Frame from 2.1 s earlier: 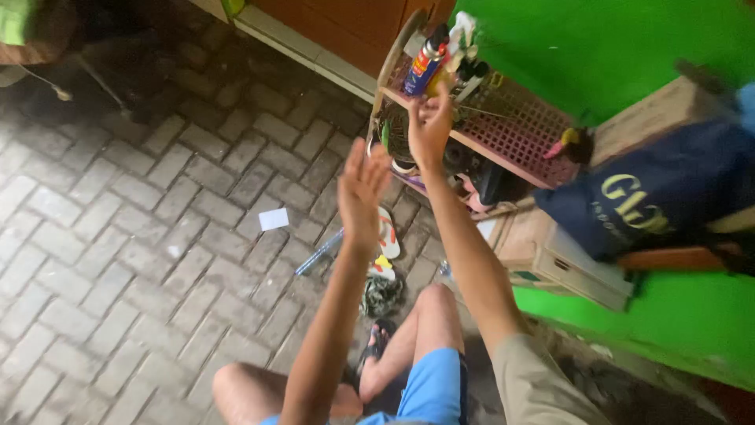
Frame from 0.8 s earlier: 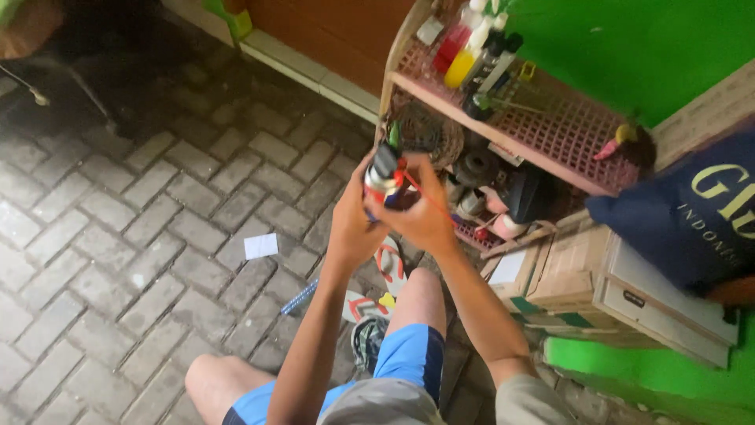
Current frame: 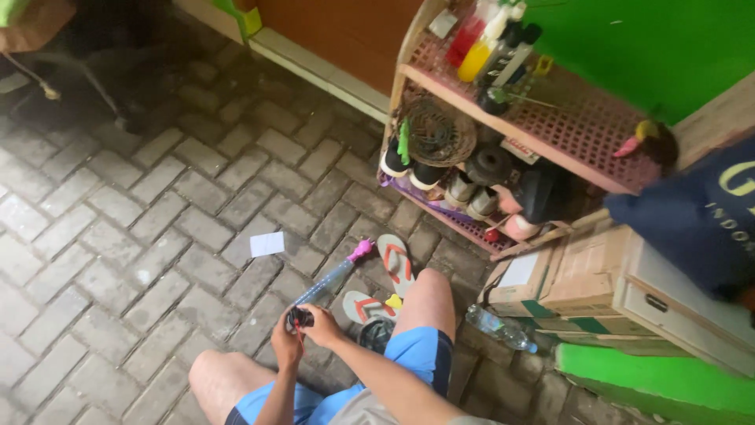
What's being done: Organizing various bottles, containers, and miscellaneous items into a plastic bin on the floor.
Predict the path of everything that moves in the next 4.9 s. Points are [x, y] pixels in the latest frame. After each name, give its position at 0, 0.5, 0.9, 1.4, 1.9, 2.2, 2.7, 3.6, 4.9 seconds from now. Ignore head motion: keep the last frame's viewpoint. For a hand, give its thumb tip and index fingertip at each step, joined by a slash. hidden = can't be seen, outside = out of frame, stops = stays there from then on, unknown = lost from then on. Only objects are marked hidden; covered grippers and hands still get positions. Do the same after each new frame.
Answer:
blue spray can with red straw: [300, 319] [327, 269] stops
red spray bottle with white trigger: [470, 33] [470, 33] [470, 33] [471, 12] [454, 13] [370, 161] [285, 298] [281, 307] [281, 307]
yellow bottle with white nozzle: [479, 54] [479, 54] [479, 54] [479, 54] [479, 54] [479, 54] [479, 54] [479, 54] [295, 253]
left hand: [302, 326]/[292, 305] [288, 340]/[282, 319] [413, 132]/[410, 102] [458, 41]/[453, 4] [445, 48]/[443, 14] [372, 183]/[367, 161] [289, 302]/[279, 290] [314, 265]/[292, 241] [298, 260]/[289, 244]
right hand: [299, 327]/[299, 307] [316, 329]/[306, 310] [441, 110]/[452, 92] [468, 13]/[480, 3] [458, 23]/[465, 7] [367, 171]/[372, 156] [282, 303]/[280, 293] [493, 49]/[512, 28] [295, 254]/[292, 240]

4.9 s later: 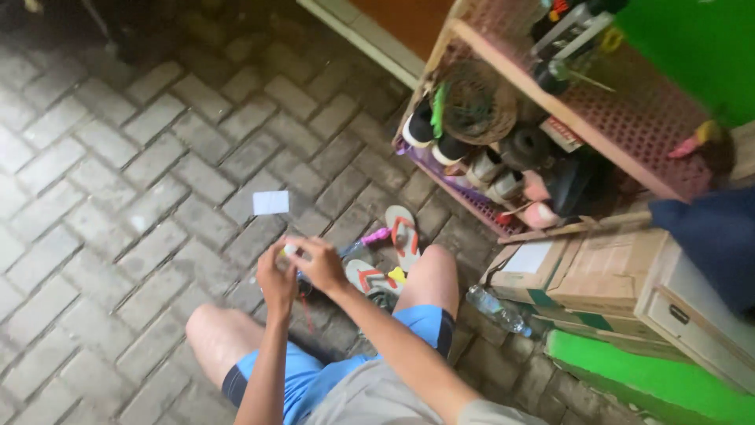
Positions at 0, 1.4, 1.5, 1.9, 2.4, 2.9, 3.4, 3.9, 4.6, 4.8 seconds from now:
yellow bottle with white nozzle: [290, 251] [318, 260] stops
clear bottle with black cap and dark label: [563, 32] [581, 23] [598, 3] [533, 67] [311, 238] [270, 272] [286, 277] stops
white bottle with black cap and label: [583, 38] [583, 38] [583, 38] [583, 38] [583, 38] [583, 38] [583, 38] [591, 23] [353, 197] [299, 264]
left hand: [293, 258]/[284, 241] [379, 213]/[364, 178] [431, 180]/[428, 142] [491, 83]/[518, 39] [318, 246]/[309, 226] [270, 273]/[268, 265] [362, 224]/[353, 198] [539, 107]/[550, 72] [357, 205]/[352, 180] [307, 266]/[300, 252]
right hand: [290, 255]/[288, 240] [570, 15]/outside [566, 4]/outside [513, 58]/[533, 48] [308, 240]/[312, 227] [269, 274]/[273, 257] [494, 126]/[510, 111] [590, 11]/outside [358, 201]/[359, 182] [307, 271]/[307, 253]

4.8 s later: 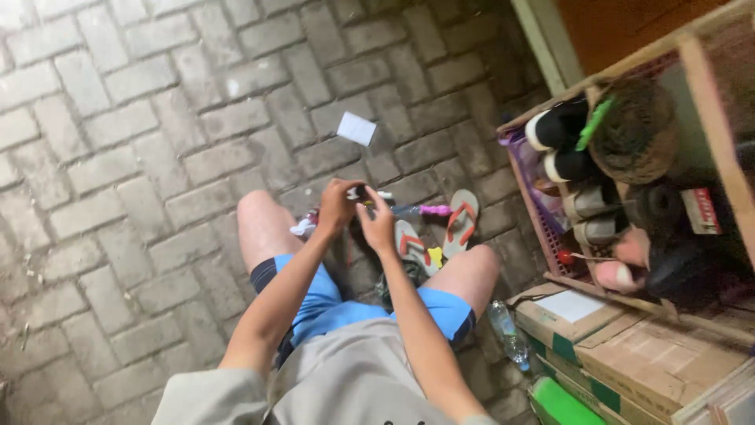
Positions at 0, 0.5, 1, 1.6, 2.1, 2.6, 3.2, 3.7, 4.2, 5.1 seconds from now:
white bottle with black cap and label: [357, 194] [329, 185] [333, 191] stops
black aerosol can with white nozzle: outside outside outside outside [420, 156] [336, 167] stops
small dark round jar: outside outside outside outside outside outside outside outside outside [375, 170]
left hand: [360, 198]/[361, 182] [333, 184]/[333, 174] [629, 172]/[663, 143] outside [424, 158]/[428, 137] [340, 167]/[339, 155] [492, 192]/[501, 153] [750, 209]/outside [729, 171]/outside [371, 173]/[363, 164]
right hand: [361, 204]/[369, 187] [348, 180]/[363, 158] outside outside [421, 159]/[439, 138] [337, 177]/[341, 154] [650, 160]/[690, 164] outside outside [375, 175]/[381, 155]

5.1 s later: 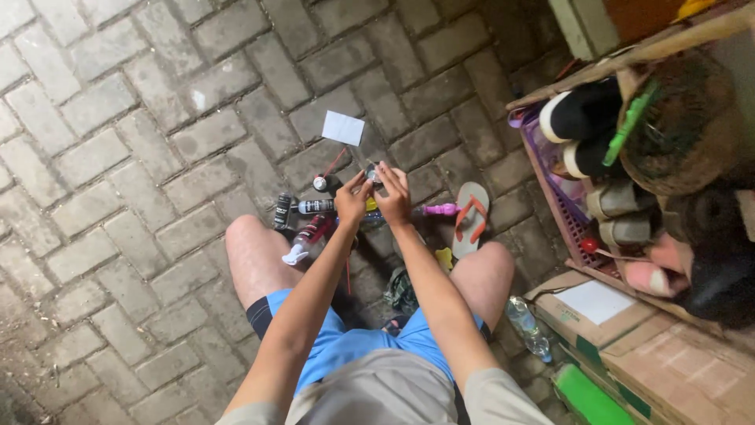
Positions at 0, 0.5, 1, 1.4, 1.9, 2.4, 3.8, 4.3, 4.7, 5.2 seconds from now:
small dark round jar: [374, 177] [351, 175] [402, 173] stops
small blue box: outside outside outside outside outside [363, 144] [373, 164] stops
small artificial green plant in pot: hidden hidden hidden hidden hidden hidden outside [324, 143] [323, 155] [326, 149]
left hand: [370, 181]/[361, 171] [351, 182]/[346, 171] [401, 190]/[377, 164] [637, 242]/[662, 216] outside [366, 154]/[358, 147] outside [333, 150]/[321, 146] [327, 157]/[321, 147] [630, 181]/[632, 132]
right hand: [373, 186]/[377, 166] [359, 186]/[358, 166] [479, 182]/[511, 168] outside outside [397, 182]/[398, 172] outside [408, 189]/[405, 174] [519, 202]/[520, 186] outside

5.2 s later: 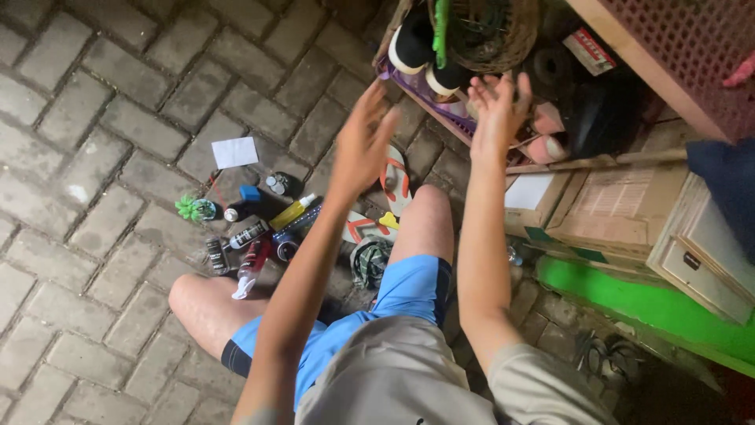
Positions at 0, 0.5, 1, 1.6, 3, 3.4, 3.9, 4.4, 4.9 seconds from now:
red spray bottle with white trigger: [252, 262] [252, 262] [252, 262] [252, 262] [252, 262] [252, 262] [252, 262] [252, 262] [187, 263]
wicker basket with green-handled tool and wires: [486, 26] [469, 37] [282, 146] [285, 166] [196, 236] stops
clear plastic bin: hidden hidden hidden hidden [452, 52] [353, 126] [139, 293] [116, 336] [137, 307]
left hand: [395, 115]/[376, 78] [417, 59]/[404, 53] [275, 182]/[276, 176] [293, 201]/[263, 193] [407, 100]/[363, 76] [333, 169]/[293, 153] [204, 313]/[168, 333] [166, 352]/[156, 353] [165, 339]/[147, 353]
right hand: [505, 77]/[519, 70] [477, 84]/[499, 70] [325, 171]/[337, 152] [330, 177]/[339, 160] [474, 110]/[474, 100] [364, 183]/[363, 170] [197, 327]/[191, 323] [156, 354]/[153, 351] [197, 265]/[164, 262]

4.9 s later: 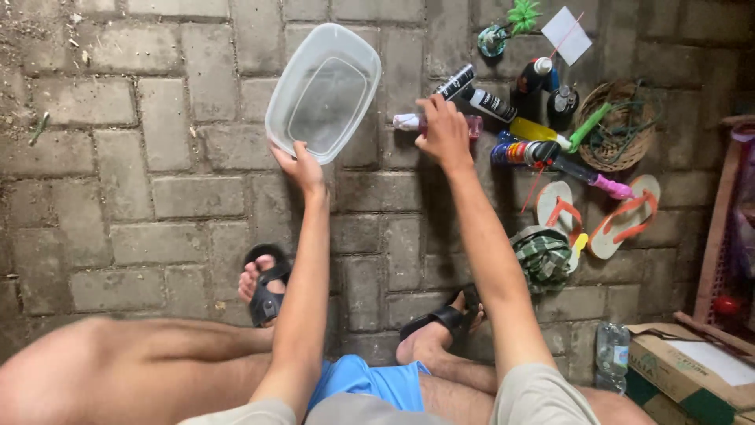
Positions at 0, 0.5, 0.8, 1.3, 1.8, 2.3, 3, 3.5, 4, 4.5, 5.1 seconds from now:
blue spray can with red straw: [524, 152] [524, 152] [524, 152] [524, 152] [524, 152] [524, 152] [430, 75] [255, 66] [270, 93] [267, 119] [265, 126]
red spray bottle with white trigger: [441, 124] [465, 114] [454, 120] [315, 150] [315, 149] [300, 135] stops
left hand: [297, 143]/[265, 133] [423, 137]/[419, 97] [444, 136]/[447, 91] [322, 151]/[301, 135] [327, 153]/[297, 133] [503, 149]/[505, 117] [445, 107]/[428, 58] [256, 111]/[241, 88] [272, 127]/[264, 100] [256, 127]/[261, 103] [251, 128]/[235, 113]
right hand: [425, 134]/[420, 99] [445, 117]/[454, 106] [444, 109]/[462, 94] [314, 155]/[311, 131] [306, 162]/[313, 125] [471, 117]/[481, 121] [382, 95]/[415, 63] [262, 78]/[268, 29] [281, 112]/[275, 66] [283, 138]/[261, 101] [447, 78]/[445, 56]

